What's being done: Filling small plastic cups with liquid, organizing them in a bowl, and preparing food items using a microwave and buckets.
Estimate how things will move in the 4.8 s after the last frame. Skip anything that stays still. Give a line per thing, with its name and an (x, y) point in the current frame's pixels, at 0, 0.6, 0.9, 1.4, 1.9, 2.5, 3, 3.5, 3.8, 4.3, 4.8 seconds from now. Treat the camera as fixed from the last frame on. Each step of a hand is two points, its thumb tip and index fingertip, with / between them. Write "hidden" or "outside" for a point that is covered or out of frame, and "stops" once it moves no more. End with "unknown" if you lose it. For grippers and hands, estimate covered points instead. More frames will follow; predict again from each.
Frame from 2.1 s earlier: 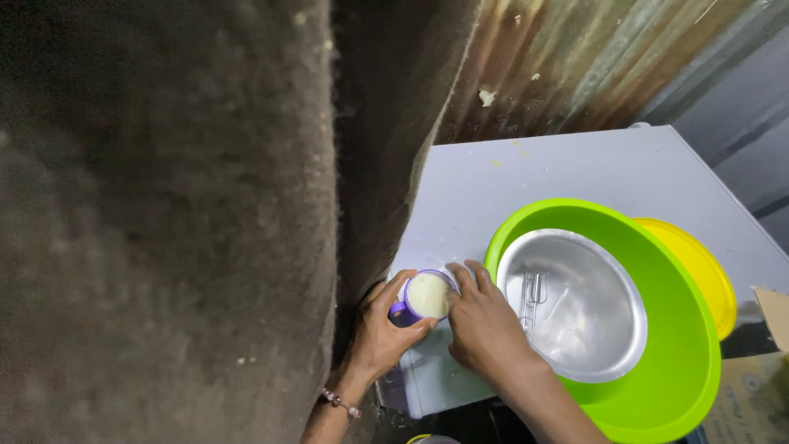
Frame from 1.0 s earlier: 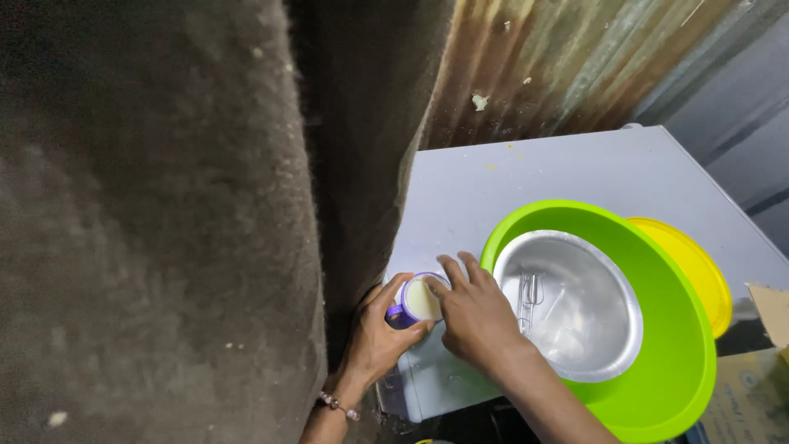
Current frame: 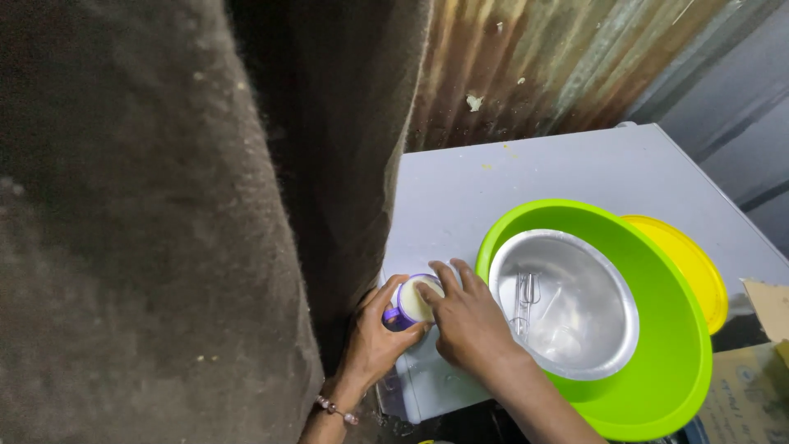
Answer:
right hand: (447, 326)/(422, 284) (464, 340)/(441, 309) (462, 342)/(426, 321) (440, 329)/(408, 285) (453, 327)/(442, 292) (433, 337)/(417, 314) (466, 335)/(420, 321) (440, 326)/(407, 296) (451, 317)/(422, 277) (454, 322)/(445, 298) (454, 333)/(442, 307)

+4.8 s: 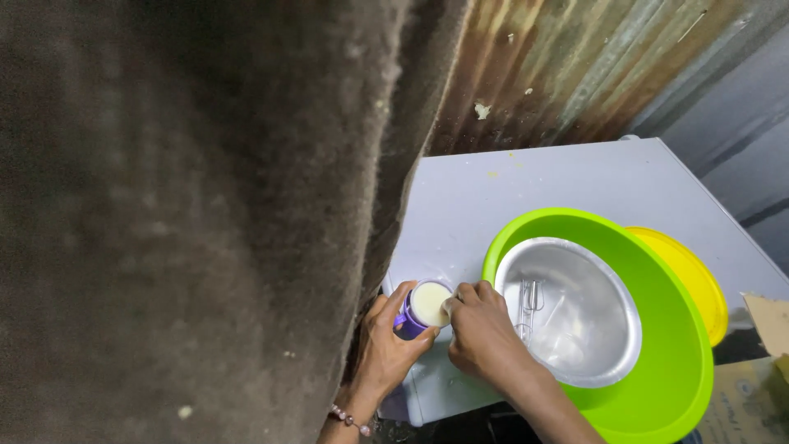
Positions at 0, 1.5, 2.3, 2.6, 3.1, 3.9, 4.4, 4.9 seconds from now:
clear plastic cup with pink and cream contents: (430, 303) (421, 302) (422, 305) (424, 305) (426, 306) (424, 312) (426, 312) (444, 290)
left hand: (434, 331)/(417, 285) (416, 332)/(404, 291) (417, 332)/(410, 291) (424, 333)/(411, 293) (421, 335)/(409, 292) (425, 336)/(417, 299) (421, 341)/(418, 305) (423, 340)/(406, 288)
right hand: (460, 340)/(448, 313) (425, 340)/(428, 285) (424, 338)/(432, 294) (426, 334)/(433, 296) (425, 332)/(431, 287) (435, 330)/(414, 298) (441, 335)/(422, 298) (447, 308)/(436, 257)

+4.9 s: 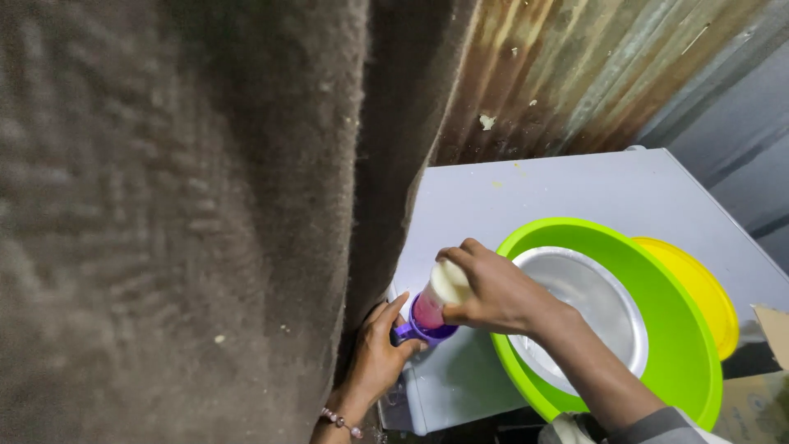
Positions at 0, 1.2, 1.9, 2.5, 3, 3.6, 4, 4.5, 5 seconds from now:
clear plastic cup with pink and cream contents: (441, 294) outside outside outside outside outside outside outside outside
left hand: (424, 345)/(408, 294) outside outside outside outside outside outside outside outside
right hand: (446, 312)/(436, 262) outside outside outside outside outside outside outside outside

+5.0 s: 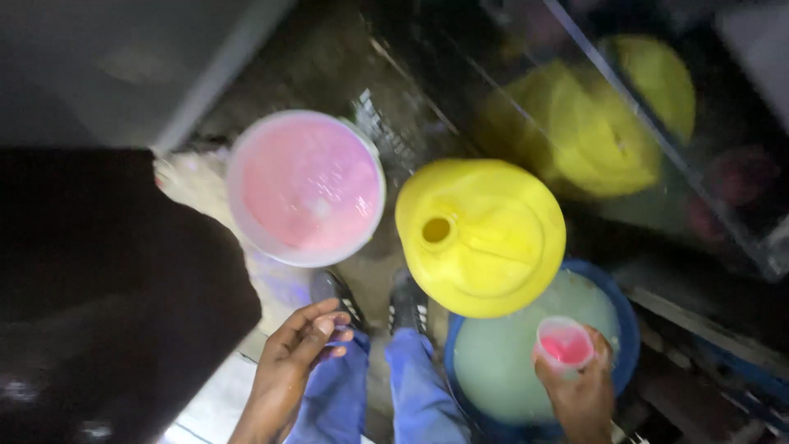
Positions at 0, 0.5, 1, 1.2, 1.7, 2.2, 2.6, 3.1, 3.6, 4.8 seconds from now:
clear plastic cup with pink and cream contents: (563, 345) (532, 344) (532, 334) (551, 340) (487, 339) (311, 255) (309, 240) (299, 237) (312, 230) (316, 232)
left hand: (329, 323)/(338, 303) (384, 334)/(388, 324) (402, 339)/(408, 330) (418, 347)/(423, 337) (440, 308)/(454, 312) (298, 232)/(303, 238) (284, 211)/(295, 215) (257, 206)/(284, 210) (275, 215)/(291, 209) (285, 215)/(302, 203)
right hand: (537, 354)/(577, 328) (517, 352)/(543, 333) (513, 338)/(553, 332) (533, 340)/(576, 340) (473, 337)/(510, 305) (366, 293)/(314, 251) (320, 286)/(295, 254) (304, 267)/(286, 246) (328, 261)/(307, 250) (314, 281)/(309, 252)

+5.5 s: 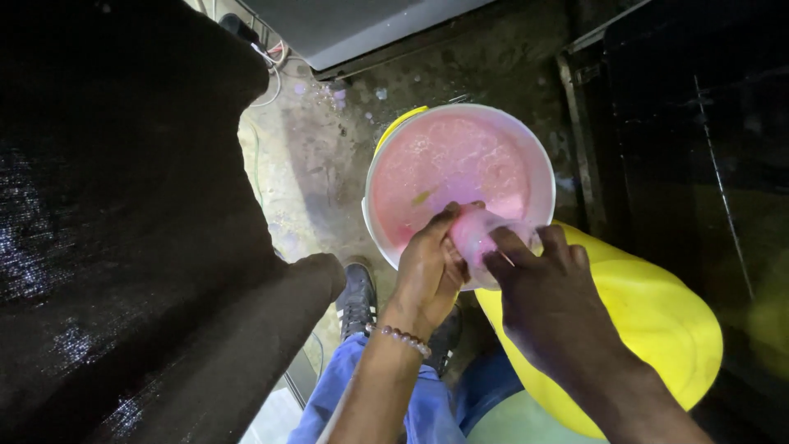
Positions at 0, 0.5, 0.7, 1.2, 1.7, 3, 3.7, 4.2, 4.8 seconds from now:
clear plastic cup with pink and cream contents: (488, 243) (484, 247) (476, 241) (477, 235) (499, 236) (559, 310) hidden hidden hidden
left hand: (455, 206)/(480, 206) (443, 219)/(463, 201) (443, 212)/(446, 211) (436, 231)/(463, 198) (458, 207)/(490, 202) (430, 252)/(464, 265) outside/(548, 441) unknown
right hand: (521, 297)/(488, 267) (481, 306)/(460, 282) (510, 300)/(470, 257) (523, 293)/(482, 252) (517, 293)/(478, 256) (558, 341)/(536, 287) outside unknown

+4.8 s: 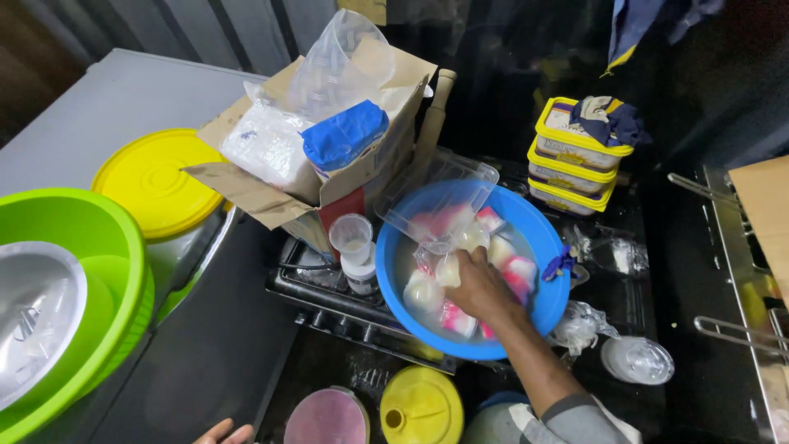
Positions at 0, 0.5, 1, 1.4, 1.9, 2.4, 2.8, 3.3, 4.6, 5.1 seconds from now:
clear plastic cup with pink and cream contents: (449, 269) (461, 281) (469, 281) (469, 281) (469, 281) (469, 281) (469, 281) (469, 281) (467, 257) (481, 243)
scrap of clear plastic wrap: hidden hidden hidden hidden (421, 266) (527, 274) (583, 314) (571, 315) hidden hidden
right hand: (444, 291)/(456, 256) (452, 294)/(462, 262) (478, 265)/(475, 253) (430, 276)/(422, 257) (431, 274)/(417, 261) (540, 275)/(535, 272) (581, 314)/(596, 310) (556, 337)/(554, 328) (463, 261)/(465, 221) (460, 248)/(481, 224)

